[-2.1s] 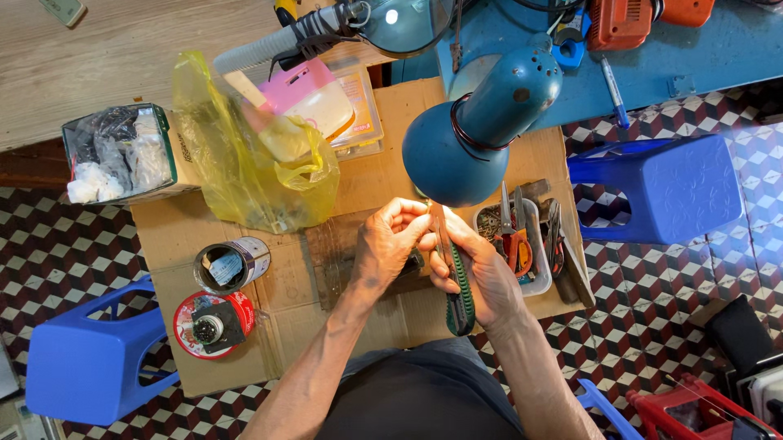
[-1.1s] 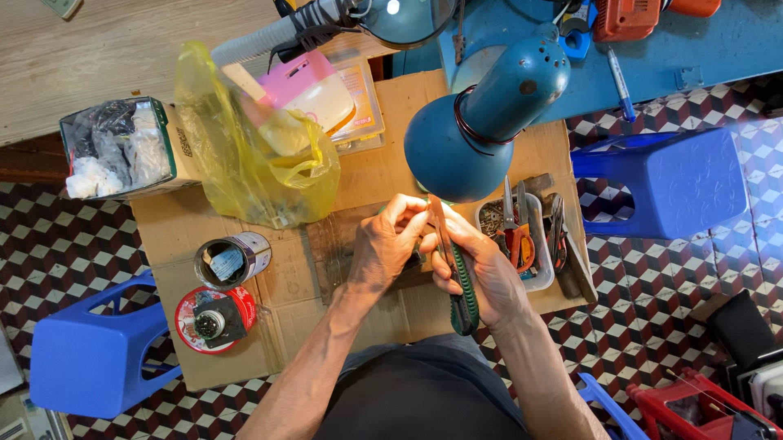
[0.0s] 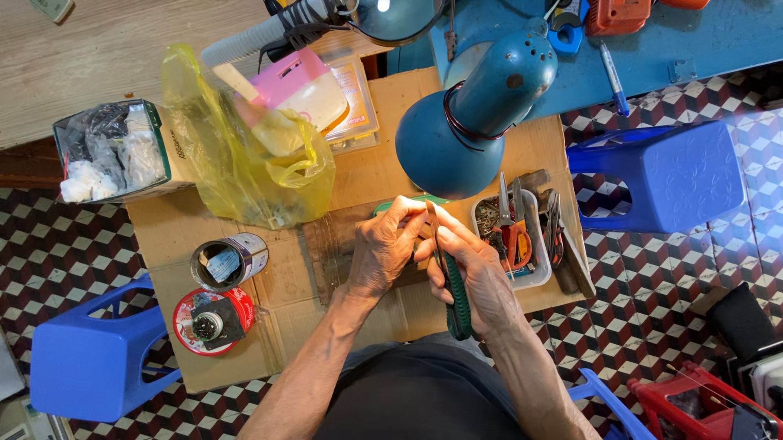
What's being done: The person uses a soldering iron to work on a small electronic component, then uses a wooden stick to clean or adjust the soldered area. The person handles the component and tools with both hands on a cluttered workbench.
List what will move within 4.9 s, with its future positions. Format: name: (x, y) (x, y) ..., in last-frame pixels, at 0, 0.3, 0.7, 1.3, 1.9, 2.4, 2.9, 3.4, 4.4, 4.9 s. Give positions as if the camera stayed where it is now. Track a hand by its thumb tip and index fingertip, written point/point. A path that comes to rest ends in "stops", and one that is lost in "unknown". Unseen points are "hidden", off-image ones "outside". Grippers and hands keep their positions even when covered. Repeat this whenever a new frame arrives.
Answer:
green utility knife: (451, 274) (460, 268) (449, 276) (424, 245) (424, 247) (423, 243) (427, 231) (426, 243) (486, 263) (508, 282)
thin wooden stick: (428, 210) (429, 212) (424, 217) (417, 224) (419, 226) (418, 225) (416, 229) (423, 228) (467, 263) (460, 262)
left hand: (424, 216)/(422, 206) (423, 220)/(424, 211) (417, 221)/(417, 210) (405, 230)/(418, 226) (409, 237)/(421, 226) (407, 237)/(421, 226) (409, 238)/(418, 227) (410, 241)/(419, 228) (454, 275)/(463, 261) (450, 253)/(458, 239)
right hand: (449, 231)/(429, 208) (457, 227)/(434, 205) (448, 236)/(423, 214) (429, 255)/(433, 211) (427, 257)/(431, 211) (425, 254)/(427, 211) (432, 243)/(432, 213) (430, 255)/(431, 218) (492, 269)/(484, 247) (476, 266)/(473, 272)

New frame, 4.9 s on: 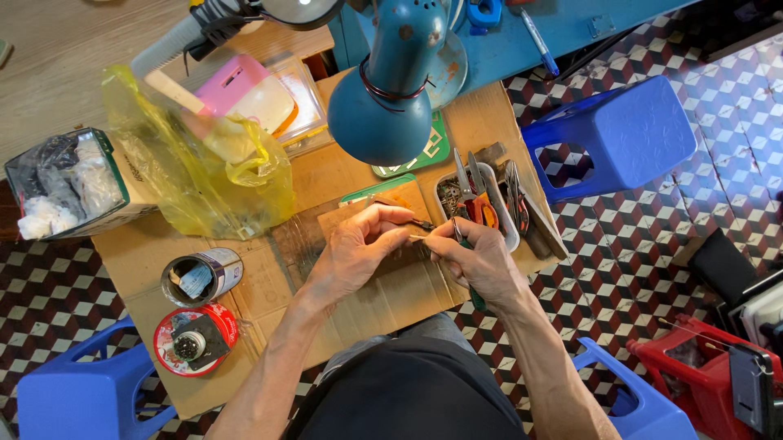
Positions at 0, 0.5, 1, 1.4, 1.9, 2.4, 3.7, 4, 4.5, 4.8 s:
green utility knife: (464, 251) (434, 268) (394, 229) (392, 235) (392, 232) (420, 226) (403, 241) (405, 238) (477, 259) (455, 263)
thin wooden stick: (416, 238) (401, 221) (390, 216) (388, 220) (390, 217) (398, 223) (395, 236) (398, 237) (401, 243) (406, 232)
left hand: (403, 230)/(411, 217) (388, 224)/(398, 218) (388, 227)/(399, 225) (383, 234)/(397, 225) (386, 235)/(398, 235) (391, 238)/(402, 227) (391, 245)/(404, 235) (391, 248)/(405, 233) (393, 258)/(398, 244) (393, 249)/(400, 227)
right hand: (431, 240)/(430, 247) (411, 231)/(405, 231) (402, 239)/(400, 195) (398, 244)/(398, 200) (399, 242)/(396, 200) (422, 231)/(426, 199) (404, 246)/(395, 223) (408, 241)/(393, 233) (464, 222)/(448, 214) (421, 230)/(420, 240)

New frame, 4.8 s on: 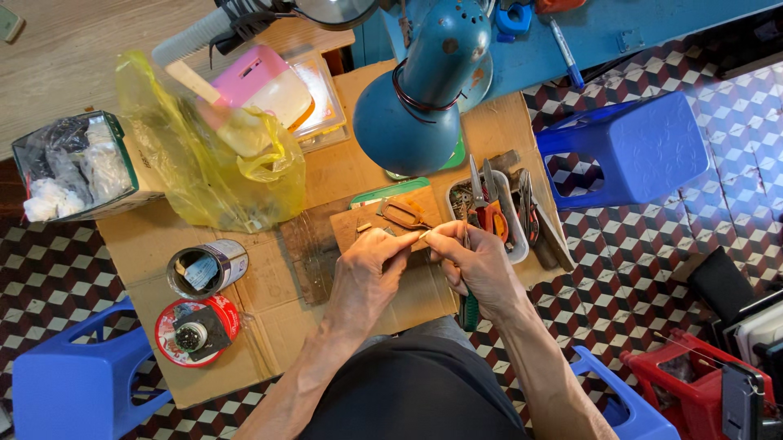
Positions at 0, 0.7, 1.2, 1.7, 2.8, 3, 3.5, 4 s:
green utility knife: (469, 271) (456, 259) (410, 249) (413, 245) (443, 258) (444, 257) (475, 258) (449, 287)
thin wooden stick: (421, 237) (412, 237) (410, 232) (412, 232) (439, 246) (437, 248) (432, 253) (411, 224)
left hand: (408, 254)/(416, 232) (404, 244)/(413, 240) (399, 245)/(406, 238) (400, 244)/(408, 240) (430, 258)/(435, 256) (428, 260)/(433, 257) (421, 258)/(426, 254) (415, 234)/(422, 230)
right hand: (436, 236)/(434, 245) (427, 226)/(424, 236) (415, 259)/(418, 214) (415, 255)/(415, 220) (442, 265)/(441, 236) (448, 263)/(443, 242) (448, 249)/(443, 254) (438, 241)/(432, 248)

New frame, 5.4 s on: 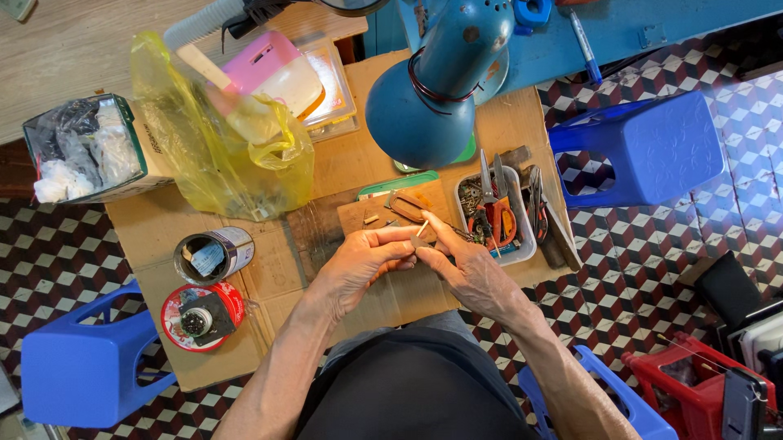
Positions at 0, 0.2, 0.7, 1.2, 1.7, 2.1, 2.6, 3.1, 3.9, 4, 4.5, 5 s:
green utility knife: (421, 246) (422, 244) (425, 242) (426, 240) (431, 232) (487, 303) (458, 281) (445, 263) (440, 257) stops
thin wooden stick: (421, 230) (422, 229) (424, 227) (421, 233) (419, 237) (415, 222) (412, 208) (419, 195) stops
left hand: (410, 242)/(422, 232) (411, 244)/(421, 235) (412, 241)/(423, 238) (416, 243)/(426, 235) (415, 245)/(425, 233) (409, 233)/(416, 233) (401, 219)/(404, 212) (411, 207)/(411, 197) (413, 207)/(410, 189) stops
right hand: (424, 252)/(430, 212) (427, 250)/(430, 214) (431, 250)/(434, 217) (433, 244)/(428, 216) (435, 237)/(426, 214) (490, 253)/(461, 251) (463, 238)/(446, 217) (447, 211)/(422, 194) (437, 213)/(419, 192) stops

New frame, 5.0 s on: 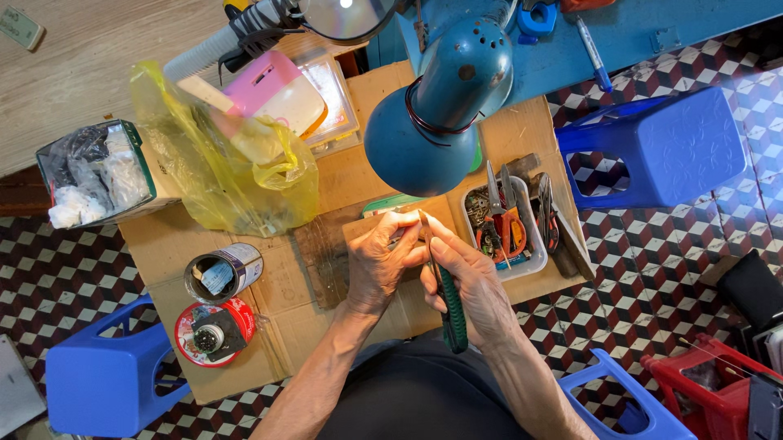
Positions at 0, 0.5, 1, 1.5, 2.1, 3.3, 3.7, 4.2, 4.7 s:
right hand: (441, 241)/(424, 217) (441, 242)/(425, 219) (437, 244)/(424, 218) (442, 241)/(426, 217) (419, 255)/(427, 240) (443, 244)/(424, 225) (443, 242)/(421, 224) (437, 247)/(425, 224) (442, 247)/(428, 224)

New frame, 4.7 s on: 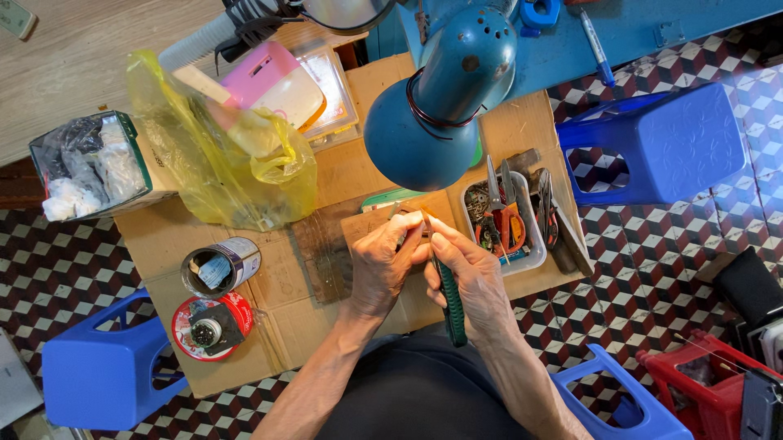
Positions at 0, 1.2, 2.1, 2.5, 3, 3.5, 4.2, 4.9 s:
green utility knife: (447, 279) (453, 298) (453, 290) (449, 291) (466, 299) (459, 301) (451, 301) (450, 300)
thin wooden stick: (422, 216) (424, 243) (432, 248) (433, 253) (442, 251) (440, 254) stops
left hand: (420, 230)/(418, 215) (414, 246)/(418, 242) (411, 244)/(425, 225) (416, 245)/(432, 231) (422, 255)/(432, 251) (419, 252)/(433, 253) (420, 260)/(430, 258) (418, 260)/(431, 257)
right hand: (442, 241)/(428, 217) (454, 258)/(426, 245) (447, 284)/(439, 249) (448, 289)/(438, 254) (480, 267)/(449, 251) (467, 266)/(436, 255) (459, 271)/(434, 249) (454, 270)/(429, 253)

